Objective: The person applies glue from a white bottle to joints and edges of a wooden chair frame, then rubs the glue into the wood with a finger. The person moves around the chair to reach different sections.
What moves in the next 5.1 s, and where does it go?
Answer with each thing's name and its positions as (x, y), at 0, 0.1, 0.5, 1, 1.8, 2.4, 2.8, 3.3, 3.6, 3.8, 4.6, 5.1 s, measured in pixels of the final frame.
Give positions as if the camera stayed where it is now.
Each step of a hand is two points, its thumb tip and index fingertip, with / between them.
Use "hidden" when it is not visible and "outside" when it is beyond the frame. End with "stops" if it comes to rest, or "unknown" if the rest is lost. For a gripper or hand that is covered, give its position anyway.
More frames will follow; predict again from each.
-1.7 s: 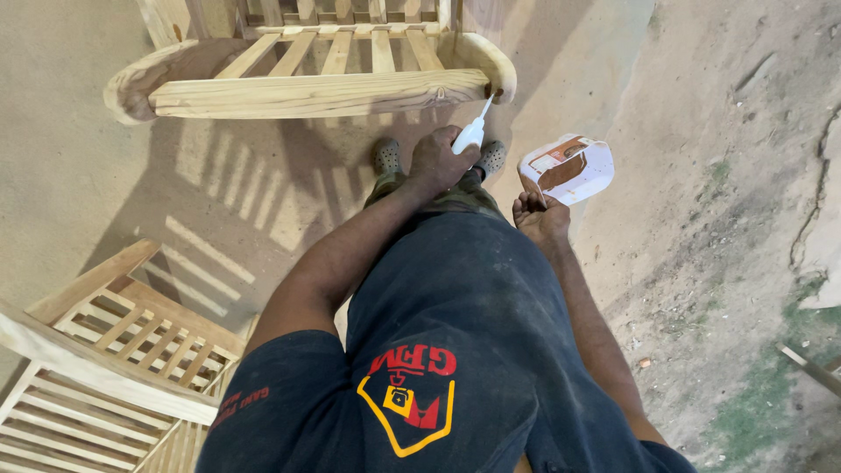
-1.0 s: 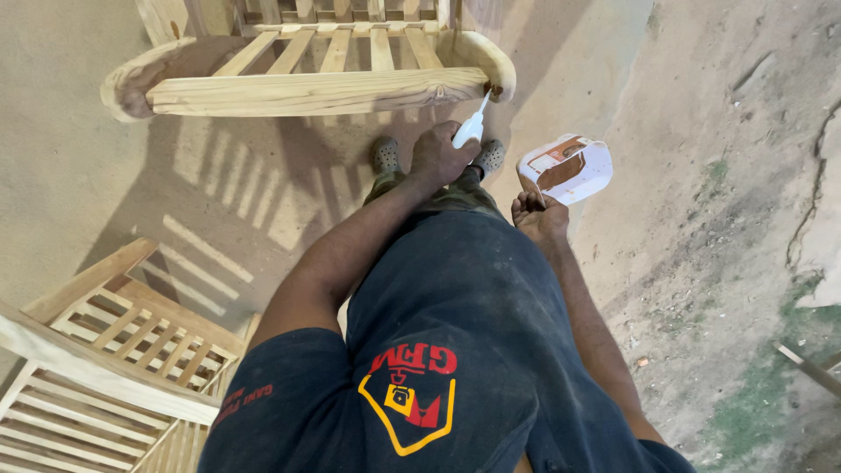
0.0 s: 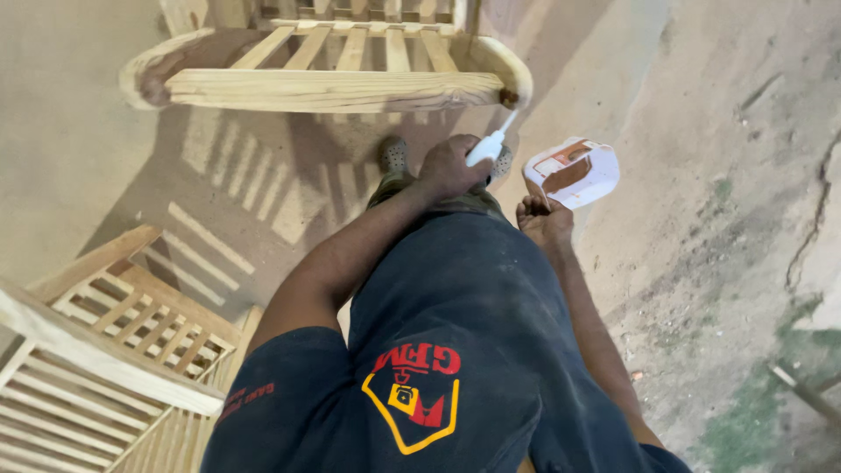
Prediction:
white glue bottle: (488, 148) (492, 152) (524, 167) (519, 151) (420, 159) (373, 151) (394, 114) (430, 98) (425, 95) (410, 106) (406, 113) (416, 110)
cut white plastic jug of brown sawdust: (573, 173) (585, 166) (629, 123) (539, 34) (362, 59) (315, 48) (361, 8) (393, 2) outside (392, 5) (391, 15) (401, 7)
left hand: (489, 165)/(481, 150) (493, 172)/(488, 146) (519, 188)/(529, 152) (528, 169)/(521, 130) (399, 129)/(396, 108) (353, 106)/(356, 95) (326, 60)/(321, 38) (244, 115)/(245, 115) (207, 101)/(204, 98) (198, 97)/(197, 92) (187, 104)/(202, 109) (200, 111)/(210, 124)
right hand: (549, 198)/(543, 198) (555, 191)/(553, 195) (590, 166)/(571, 158) (527, 107)/(497, 105) (399, 119)/(389, 122) (359, 113)/(345, 119) (380, 76)/(371, 78) (419, 61)/(411, 69) (414, 59)/(409, 65) (404, 67)/(399, 74) (403, 72)/(396, 79) (414, 70)/(408, 76)

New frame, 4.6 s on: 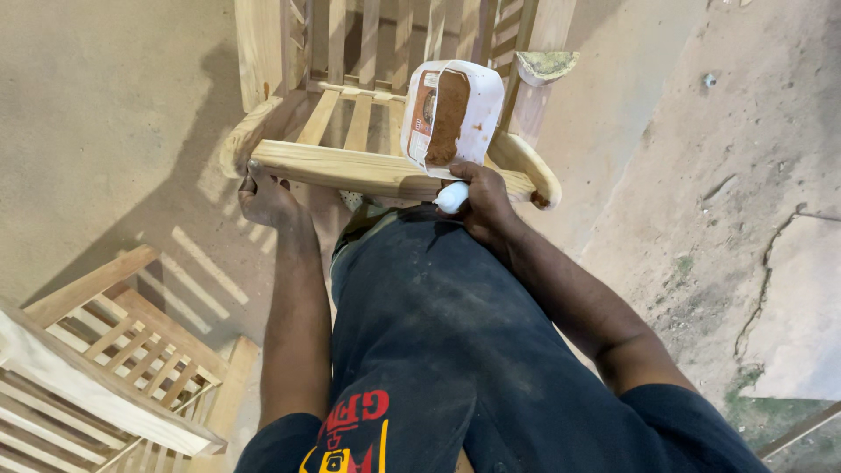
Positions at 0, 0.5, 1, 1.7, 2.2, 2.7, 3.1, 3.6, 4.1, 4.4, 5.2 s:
white glue bottle: (452, 197) (460, 194) (476, 183) (476, 186) (476, 184) (474, 184) (476, 185) (467, 183) (469, 181) (474, 181) (465, 178)
cut white plastic jug of brown sawdust: (452, 118) (461, 113) (469, 102) (470, 103) (470, 101) (468, 101) (470, 103) (464, 103) (464, 103) (467, 102) (453, 99)
left hand: (251, 162)/(262, 166) (256, 165)/(260, 176) (304, 193)/(273, 159) (286, 206)/(270, 164) (298, 205)/(291, 186) (297, 203)/(286, 175) (305, 201)/(297, 181) (303, 195)/(294, 175) (304, 195)/(293, 168) (308, 193)/(300, 175) (307, 186)/(293, 166)
right hand: (456, 165)/(446, 167) (463, 163)/(456, 165) (470, 153)/(462, 156) (470, 156)/(462, 160) (472, 157)/(463, 158) (471, 156)/(460, 158) (472, 155)/(462, 159) (469, 154)/(461, 154) (471, 152)/(462, 152) (471, 151)/(460, 155) (459, 148)/(450, 154)

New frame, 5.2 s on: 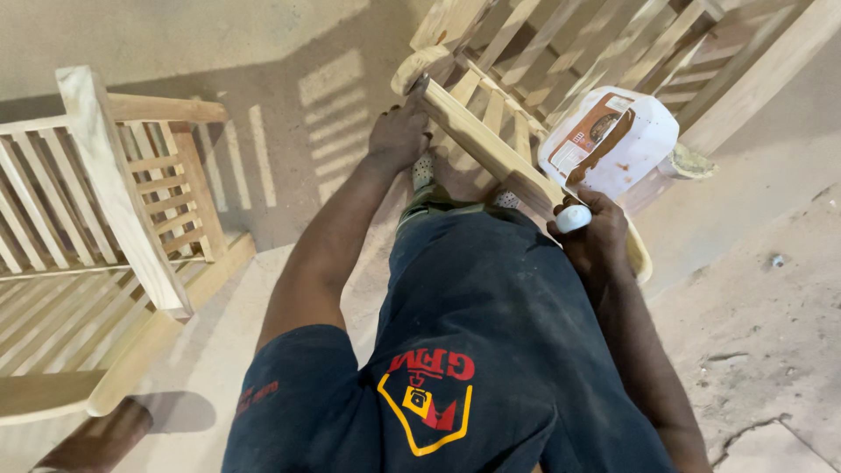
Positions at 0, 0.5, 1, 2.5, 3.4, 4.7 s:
white glue bottle: (572, 218) (559, 222) (526, 214) (554, 219) (564, 221) (569, 221)
cut white plastic jug of brown sawdust: (608, 145) (589, 147) (554, 126) (575, 142) (593, 143) (600, 144)
left hand: (421, 142)/(419, 118) (473, 143)/(472, 126) (531, 182)/(541, 167) (417, 82)/(418, 91) (408, 157)/(413, 134) (412, 155)/(418, 135)
right hand: (585, 190)/(571, 190) (572, 196)/(562, 192) (543, 186)/(528, 183) (563, 192)/(556, 189) (575, 193)/(564, 190) (580, 194)/(571, 192)

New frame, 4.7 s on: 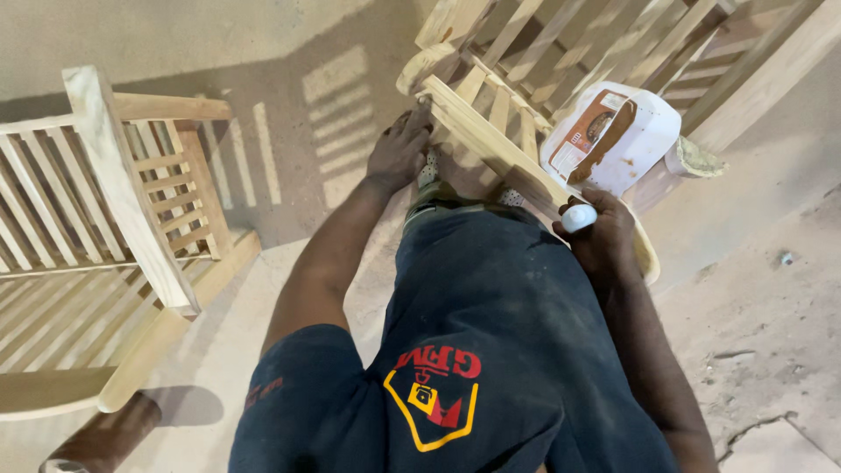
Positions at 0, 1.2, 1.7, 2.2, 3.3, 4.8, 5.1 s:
white glue bottle: (578, 218) (567, 215) (556, 215) (559, 206) (526, 203) (509, 173) (429, 151)
cut white plastic jug of brown sawdust: (610, 141) (595, 139) (591, 144) (588, 136) (558, 141) (576, 116) (602, 110)
left hand: (420, 153)/(426, 132) (423, 148)/(424, 127) (439, 162)/(440, 142) (461, 176)/(438, 169) (406, 188)/(399, 173) (511, 190)/(514, 160) (439, 160)/(433, 148)
right hand: (589, 191)/(580, 189) (579, 189)/(573, 187) (572, 190)/(559, 190) (573, 180)/(560, 181) (549, 177)/(537, 180) (541, 162)/(519, 158) (567, 160)/(553, 155)

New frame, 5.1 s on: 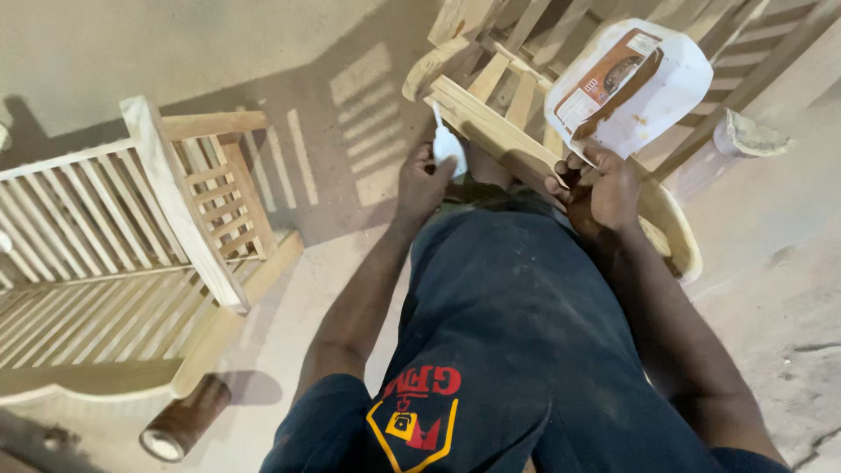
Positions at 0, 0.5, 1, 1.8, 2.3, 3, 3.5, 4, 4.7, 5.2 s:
white glue bottle: (447, 148) (418, 152) (408, 140) (405, 138) (404, 140) (408, 165) (408, 235) (398, 285) (327, 288) (294, 289)
cut white plastic jug of brown sawdust: (628, 92) (611, 96) (629, 100) (621, 102) (620, 101) (602, 89) (467, 159) (387, 256) (338, 273) (291, 285)
left hand: (457, 157)/(451, 145) (424, 158)/(413, 153) (414, 147)/(405, 147) (411, 149)/(401, 148) (411, 150)/(400, 148) (416, 174)/(403, 160) (427, 239)/(400, 226) (401, 293)/(384, 282) (321, 392)/(302, 389) (275, 433)/(267, 434)
right hand: (590, 150)/(576, 145) (585, 153)/(570, 147) (594, 154)/(580, 151) (588, 156)/(575, 153) (589, 155)/(575, 149) (580, 150)/(564, 146) (497, 195)/(490, 200) (426, 262)/(433, 263) (364, 283)/(371, 287) (300, 288)/(308, 298)

